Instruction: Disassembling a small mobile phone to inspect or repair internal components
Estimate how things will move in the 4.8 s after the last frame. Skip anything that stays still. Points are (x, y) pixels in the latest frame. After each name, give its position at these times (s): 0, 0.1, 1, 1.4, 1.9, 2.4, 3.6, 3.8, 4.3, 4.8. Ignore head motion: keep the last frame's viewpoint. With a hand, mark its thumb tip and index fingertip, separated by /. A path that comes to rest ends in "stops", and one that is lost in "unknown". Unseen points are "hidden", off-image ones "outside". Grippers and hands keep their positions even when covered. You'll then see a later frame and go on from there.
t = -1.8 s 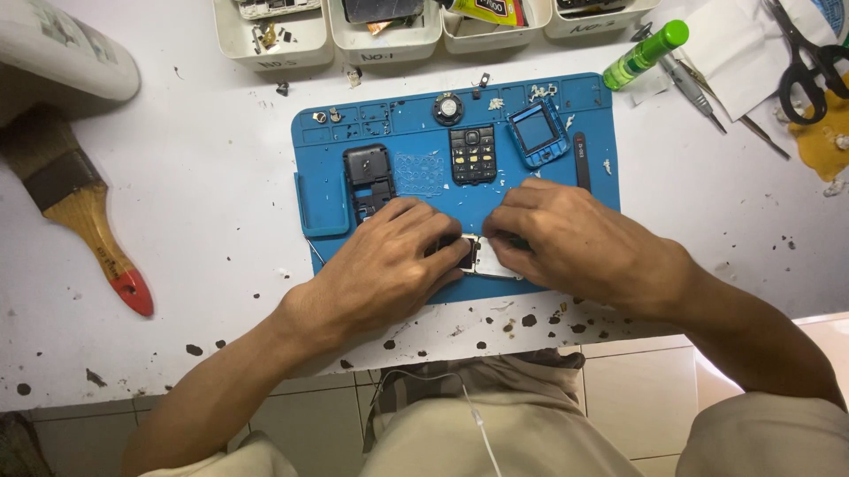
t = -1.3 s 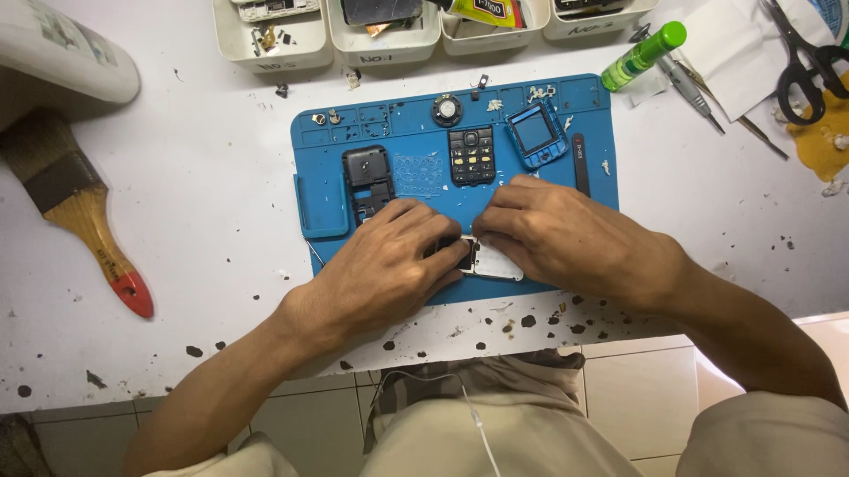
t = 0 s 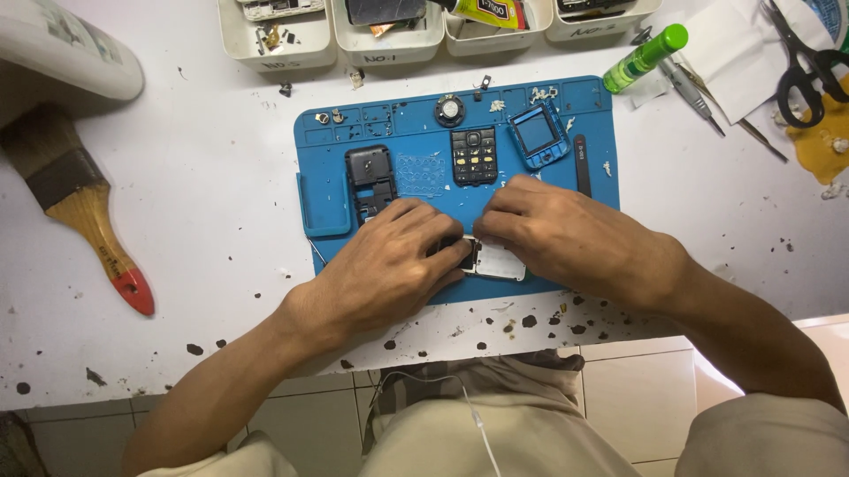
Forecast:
right hand: (494, 244)/(478, 231) (494, 240)/(485, 229) (486, 243)/(478, 233) (494, 240)/(482, 225) (512, 247)/(495, 237) (505, 250)/(496, 239) (495, 248)/(492, 240) (507, 250)/(500, 241) (498, 249)/(492, 239) (491, 247)/(489, 240)

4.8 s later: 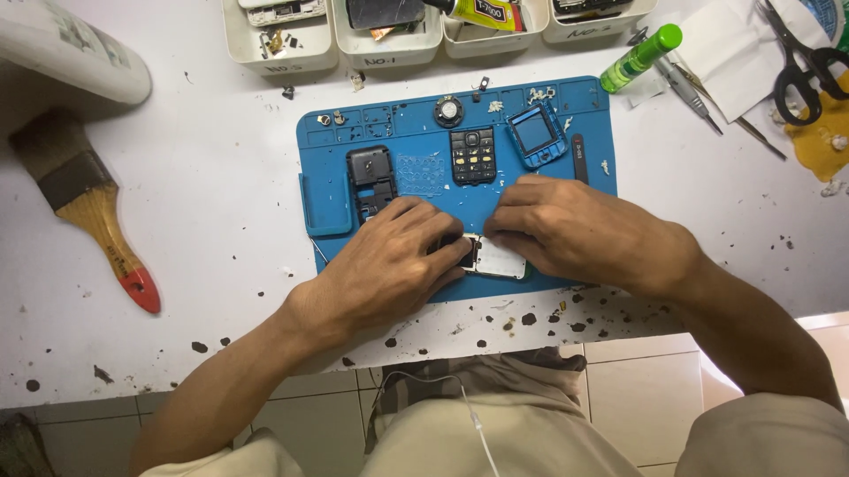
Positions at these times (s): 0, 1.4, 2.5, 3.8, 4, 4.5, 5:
right hand: (490, 245)/(488, 239) (518, 249)/(503, 234) (528, 244)/(515, 234) (517, 247)/(504, 237) (520, 245)/(507, 239) (499, 246)/(490, 235) (488, 244)/(481, 232)

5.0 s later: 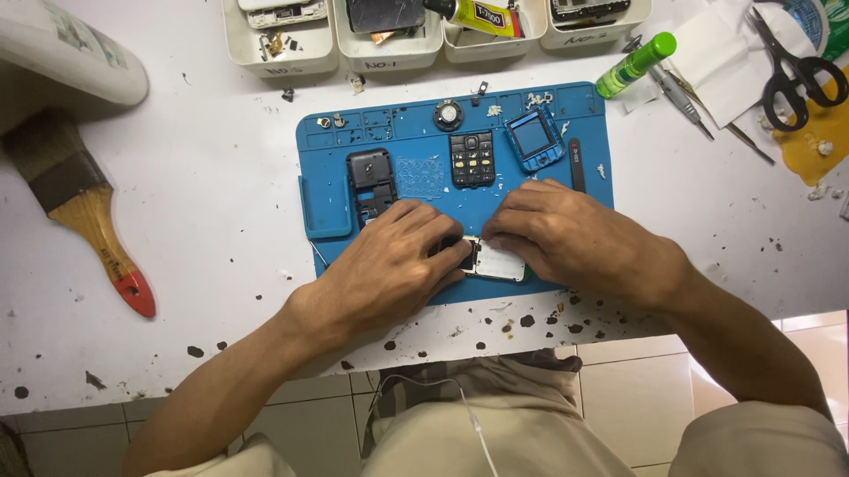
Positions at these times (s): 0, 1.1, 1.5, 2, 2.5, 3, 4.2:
green phone circuit board with screen: (478, 257) (477, 258) (478, 247) (482, 244) (510, 147) (528, 140) (512, 153)
clear keypad membrane: (422, 178) (422, 178) (422, 178) (422, 178) (422, 178) (444, 188) (524, 184)
left hand: (467, 270)/(464, 249) (468, 271)/(462, 250) (460, 264)/(468, 237) (446, 248)/(481, 219) (424, 192)/(436, 131) (418, 202)/(435, 160) (472, 212)/(495, 203)
right hand: (489, 247)/(481, 235) (492, 247)/(483, 236) (547, 218)/(537, 196) (509, 260)/(478, 212) (539, 173)/(524, 131) (549, 175)/(536, 109) (542, 174)/(524, 130)

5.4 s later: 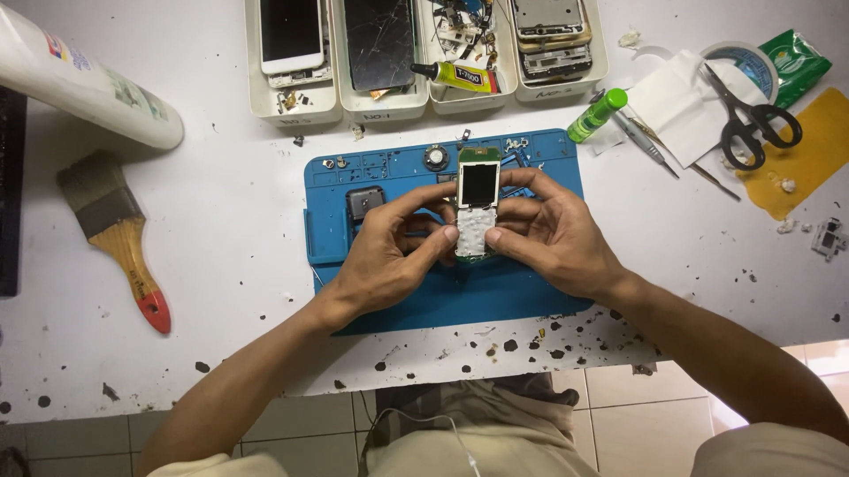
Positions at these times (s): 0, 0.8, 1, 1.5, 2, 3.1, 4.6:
green phone circuit board with screen: (476, 207) (471, 207) (463, 214) (459, 213) (459, 199) (451, 204) (457, 209)
clear keypad membrane: (474, 232) (476, 234) (466, 239) (463, 239) (469, 236) (454, 232) (455, 240)
left hand: (450, 228)/(466, 187) (454, 220)/(461, 193) (454, 223)/(457, 209) (451, 220)/(454, 208) (433, 211)/(444, 183) (436, 210)/(429, 148) (446, 227)/(431, 149)
right hand: (492, 239)/(487, 183) (489, 242)/(483, 177) (486, 250)/(476, 185) (486, 245)/(473, 180) (498, 239)/(482, 189) (492, 223)/(496, 187) (491, 235)/(477, 227)

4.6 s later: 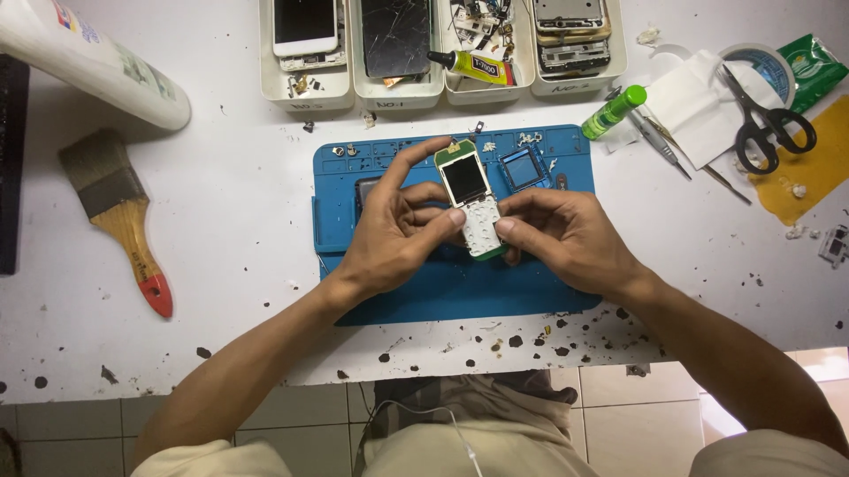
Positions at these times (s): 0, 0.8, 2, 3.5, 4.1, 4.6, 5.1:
green phone circuit board with screen: (471, 200) (469, 203) (463, 196) (458, 199) (449, 187) (453, 193) (457, 200)
clear keypad membrane: (482, 227) (481, 230) (486, 214) (523, 181) (513, 190) (478, 207) (482, 211)
left hand: (461, 217)/(448, 138) (460, 223)/(449, 146) (465, 220)/(441, 141) (459, 225)/(438, 136) (446, 207)/(422, 133) (456, 214)/(425, 152) (460, 219)/(430, 160)
right hand: (504, 228)/(490, 219) (503, 231)/(490, 222) (496, 244)/(492, 194) (532, 201)/(534, 154) (525, 199)/(523, 183) (496, 222)/(500, 204) (485, 232)/(495, 191)

